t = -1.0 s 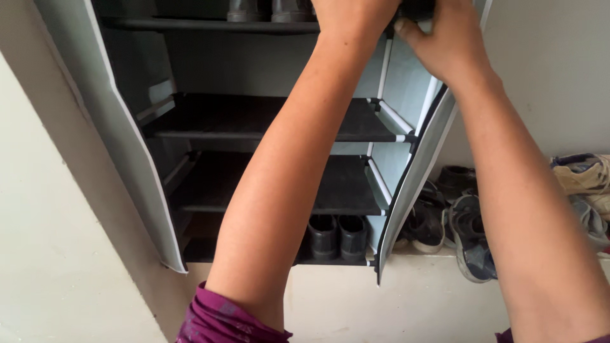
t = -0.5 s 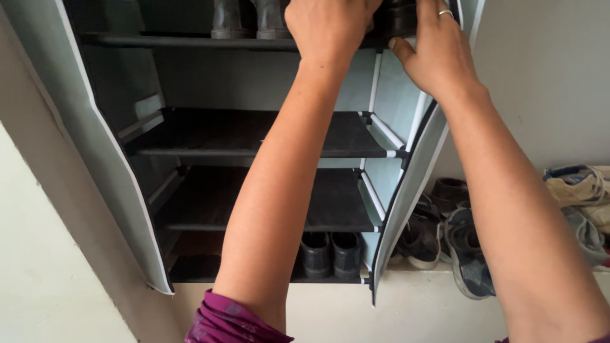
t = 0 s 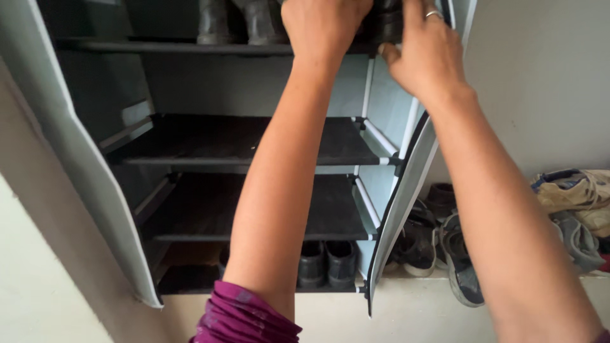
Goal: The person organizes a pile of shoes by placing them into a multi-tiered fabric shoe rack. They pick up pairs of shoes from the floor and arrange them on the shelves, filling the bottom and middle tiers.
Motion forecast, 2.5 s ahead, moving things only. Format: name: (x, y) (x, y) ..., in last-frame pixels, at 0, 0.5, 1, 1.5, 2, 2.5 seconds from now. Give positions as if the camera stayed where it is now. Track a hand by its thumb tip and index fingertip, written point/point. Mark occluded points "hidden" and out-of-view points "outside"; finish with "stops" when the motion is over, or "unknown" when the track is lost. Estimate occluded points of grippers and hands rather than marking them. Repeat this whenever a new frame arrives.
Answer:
black leather shoe: (360, 27) (341, 16) (330, 15) stops
left hand: outside/(343, 2) (355, 13)/outside (345, 57)/outside (346, 78)/(299, 0) (342, 78)/outside (344, 73)/outside
right hand: (388, 50)/outside (388, 48)/outside (391, 41)/outside (394, 46)/(420, 8) (390, 44)/outside (387, 42)/outside

